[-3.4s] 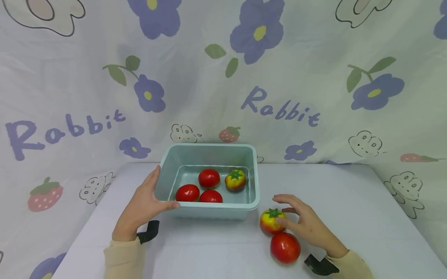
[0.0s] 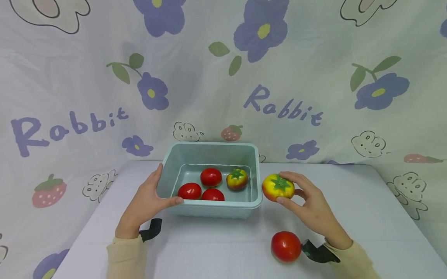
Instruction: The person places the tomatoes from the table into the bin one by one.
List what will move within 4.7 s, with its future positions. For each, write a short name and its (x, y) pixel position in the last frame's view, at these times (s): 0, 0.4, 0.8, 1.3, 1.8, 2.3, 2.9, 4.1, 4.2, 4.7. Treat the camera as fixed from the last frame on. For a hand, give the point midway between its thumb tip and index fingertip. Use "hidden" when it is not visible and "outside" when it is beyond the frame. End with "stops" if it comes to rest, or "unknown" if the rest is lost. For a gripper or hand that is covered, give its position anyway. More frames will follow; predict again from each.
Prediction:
yellow-red tomato with green stem: (278, 188) (273, 183) (267, 180) (256, 178) (246, 177) (242, 179) (234, 198) stops
right hand: (272, 187) (266, 182) (260, 180) (248, 178) (238, 178) (233, 180) (235, 182) (278, 196) (279, 200) (287, 217)

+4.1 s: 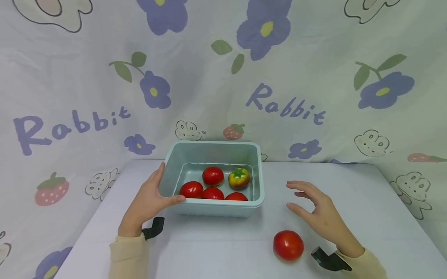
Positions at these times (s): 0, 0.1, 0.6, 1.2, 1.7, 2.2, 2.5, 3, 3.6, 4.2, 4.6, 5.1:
red tomato: (288, 245) (288, 245) (288, 245) (288, 245) (288, 245) (288, 244) (288, 245) (288, 240) (288, 227) (286, 214) (282, 206) (277, 194)
right hand: (280, 196) (282, 199) (289, 217) (287, 233) (286, 239) (284, 243) (284, 244) (284, 239) (285, 226) (284, 213) (280, 205) (276, 194)

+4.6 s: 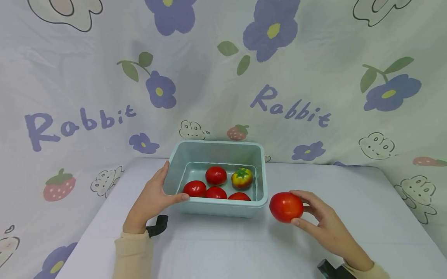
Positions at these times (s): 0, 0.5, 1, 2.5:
red tomato: (286, 207) (281, 196) (275, 184) (253, 172)
right hand: (284, 206) (279, 195) (273, 185) (247, 172)

